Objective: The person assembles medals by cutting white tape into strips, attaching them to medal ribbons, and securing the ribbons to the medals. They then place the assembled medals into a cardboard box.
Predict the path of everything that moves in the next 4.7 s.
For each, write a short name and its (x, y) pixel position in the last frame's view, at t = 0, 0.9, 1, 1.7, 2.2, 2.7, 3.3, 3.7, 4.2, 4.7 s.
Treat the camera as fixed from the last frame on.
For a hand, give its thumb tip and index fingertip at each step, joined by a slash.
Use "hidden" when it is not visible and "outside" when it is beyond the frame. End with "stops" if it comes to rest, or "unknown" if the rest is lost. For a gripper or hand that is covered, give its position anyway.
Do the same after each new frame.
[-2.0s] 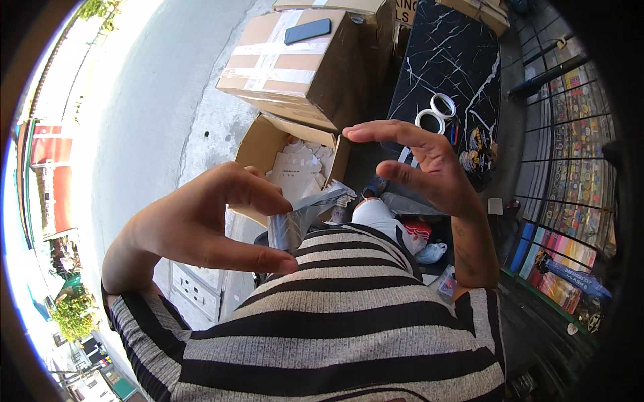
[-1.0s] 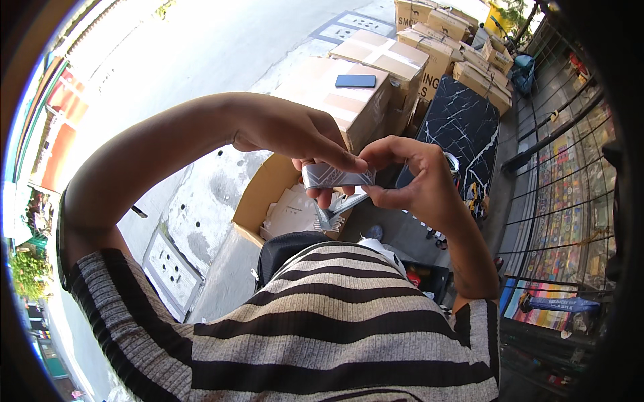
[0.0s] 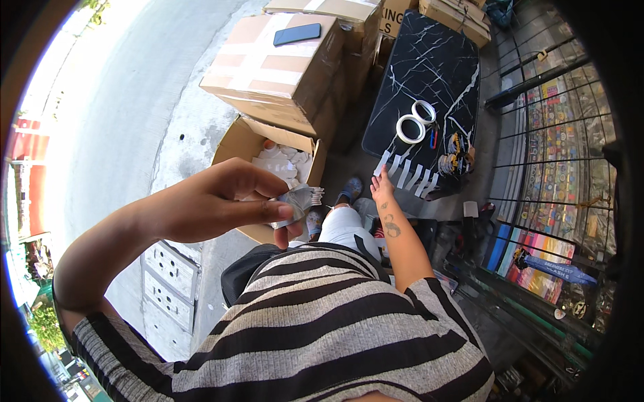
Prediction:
black medal with grey ribbon: (298, 204) (290, 244) (290, 246) (304, 236) (309, 249) (313, 274) (333, 287) (346, 289) (339, 287) (329, 291)
white tape strip: (381, 164) (273, 303) (274, 303) (300, 302) (306, 305) (278, 362) (251, 382) (267, 385) (274, 381) (245, 397)
left hand: (299, 210)/(297, 229) (347, 231)/(310, 247) (351, 228)/(316, 241) (349, 226)/(335, 228) (335, 245)/(331, 247) (332, 276)/(328, 271) (314, 293)/(315, 277) (324, 296)/(319, 285) (323, 301)/(315, 290) (313, 307)/(310, 275)
right hand: (384, 165)/(379, 171) (347, 216)/(348, 220) (345, 220)/(347, 224) (351, 233)/(355, 238) (344, 254)/(350, 254) (339, 260)/(310, 221) (349, 289)/(344, 253) (350, 299)/(332, 243) (349, 301)/(337, 250) (353, 303)/(328, 286)

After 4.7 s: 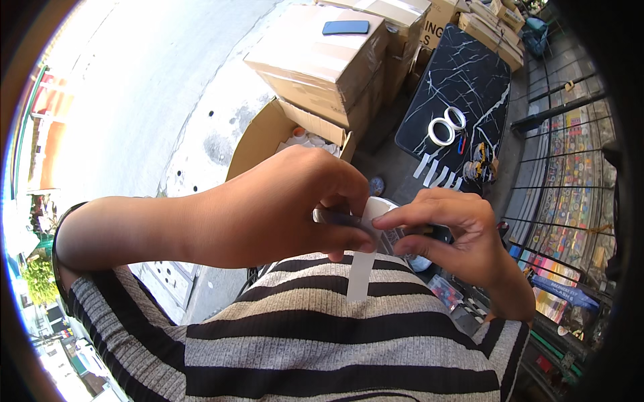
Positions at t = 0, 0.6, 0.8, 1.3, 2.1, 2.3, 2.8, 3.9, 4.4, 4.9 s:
black medal with grey ribbon: (380, 233) (379, 228) (377, 228) (371, 222) (388, 238) (390, 238) (384, 221) (397, 216) (407, 217) (403, 231)
white tape strip: (363, 254) (360, 258) (356, 257) (356, 260) (372, 235) (374, 236) (374, 213) (379, 202) (388, 194) (382, 208)
left hand: (364, 247)/(362, 217) (363, 243)/(364, 205) (360, 239)/(359, 212) (363, 242)/(356, 222) (345, 256)/(363, 230) (345, 261)/(366, 234) (358, 242)/(371, 205) (365, 219)/(375, 138) (394, 226)/(380, 220) (391, 236)/(373, 241)
right hand: (400, 252)/(383, 225) (400, 249)/(387, 214) (395, 249)/(384, 209) (383, 230)/(381, 223) (377, 211)/(379, 234) (373, 220)/(373, 236) (377, 188)/(367, 191) (384, 180)/(379, 184) (393, 181)/(389, 182) (390, 196)/(397, 197)

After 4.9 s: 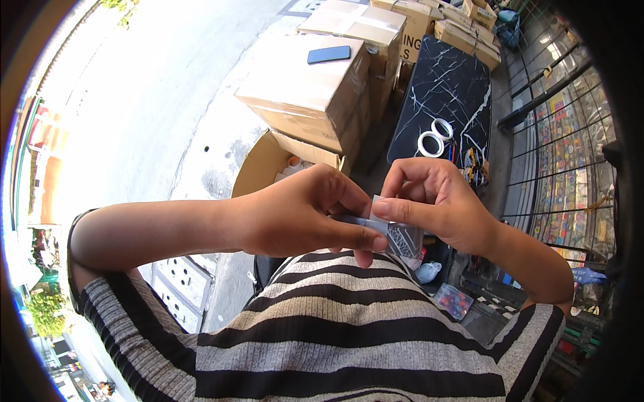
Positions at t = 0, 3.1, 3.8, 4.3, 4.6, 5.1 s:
black medal with grey ribbon: (399, 237) (301, 109) (361, 94) (418, 205) (407, 207) (399, 194)
left hand: (387, 242)/(373, 250) (274, 78)/(287, 59) (377, 175)/(376, 129) (408, 266)/(416, 252) (414, 262)/(417, 248) (419, 223)/(413, 220)
right hand: (383, 208)/(390, 208) outside unknown

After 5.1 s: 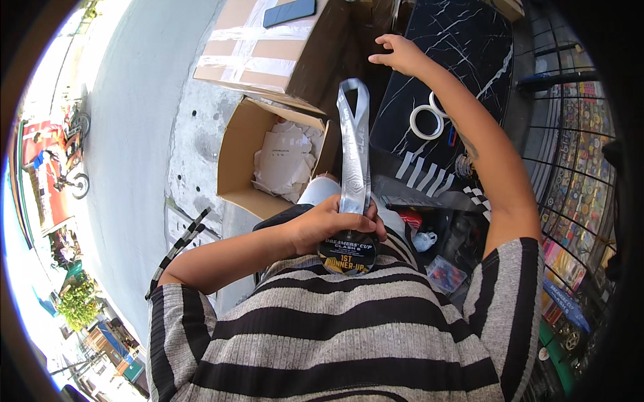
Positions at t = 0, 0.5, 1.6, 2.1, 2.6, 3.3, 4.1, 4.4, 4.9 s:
black medal with grey ribbon: (353, 191) (357, 188) (366, 188) (371, 184) (387, 195) (404, 199) (385, 193) (379, 195) (392, 185)
white tape strip: (404, 165) (404, 165) (404, 165) (404, 165) (404, 165) (404, 165) (404, 165) (404, 165) (432, 131)
left hand: (371, 224)/(368, 217) (380, 186)/(379, 180) (375, 152)/(369, 178) (382, 169)/(365, 172) (399, 180)/(387, 166) (411, 188)/(417, 190) (393, 169)/(404, 201) (389, 168)/(402, 200) (403, 170)/(413, 201)
right hand: (364, 56)/(371, 43) (395, 168)/(365, 180) (357, 200)/(359, 178) (412, 157)/(370, 179) (403, 147)/(376, 154) (424, 159)/(401, 150) (405, 167)/(404, 166) (397, 158)/(396, 160) (452, 148)/(443, 155)

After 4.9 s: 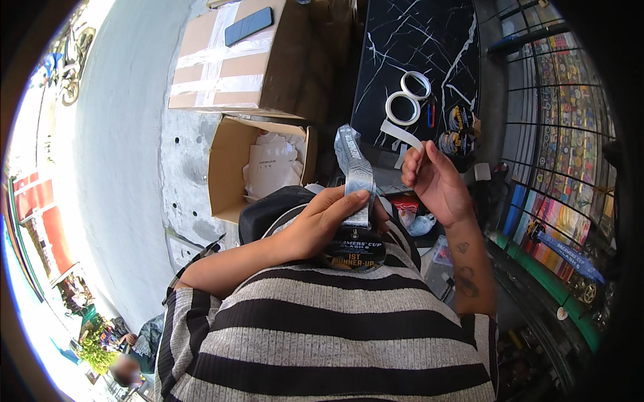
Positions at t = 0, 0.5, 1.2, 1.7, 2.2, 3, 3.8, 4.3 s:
black medal with grey ribbon: (356, 206) (368, 228) (373, 228) (376, 225) (375, 225) (377, 222) (386, 223) (391, 221)
white tape strip: (401, 135) (368, 187) (370, 189) (379, 187) (392, 193) (392, 205) (412, 213) (420, 213)
left hand: (365, 189)/(382, 219) (383, 203)/(401, 208) (387, 201)/(384, 228) (388, 205)/(385, 214) (391, 194)/(394, 220) (391, 213)/(399, 240) (398, 208)/(412, 222) (402, 205)/(413, 226)
right hand: (425, 151)/(417, 159) (393, 178)/(395, 199) (389, 190)/(399, 208) (393, 191)/(412, 211) (397, 190)/(421, 190) (400, 197)/(378, 174) (412, 197)/(388, 191) (415, 195)/(395, 187)

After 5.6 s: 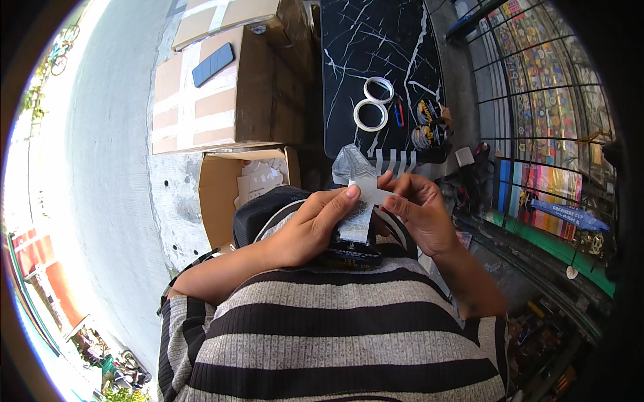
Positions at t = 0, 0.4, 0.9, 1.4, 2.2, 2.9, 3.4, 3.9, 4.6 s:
black medal with grey ribbon: (355, 214) (361, 217) (363, 213) (367, 215) (387, 214) (388, 215) (383, 203) (364, 197) (193, 131)
white tape strip: (371, 194) (372, 191) (376, 195) (376, 197) (397, 198) (395, 204) (385, 193) (366, 158) hidden
left hand: (353, 188)/(370, 211) (360, 187)/(374, 202) (362, 192)/(363, 188) (368, 199)/(369, 189) (392, 209)/(395, 190) (392, 216)/(397, 176) (381, 224)/(384, 161) (362, 180)/(360, 141) (116, 134)/(119, 130)
right hand: (388, 202)/(398, 202) (390, 198)/(405, 201) (395, 199)/(404, 202) (384, 195)/(376, 187) (391, 194)/(374, 173) (407, 193)/(375, 189) (388, 188)/(373, 176) (402, 215)/(375, 162) (212, 134)/(213, 120)

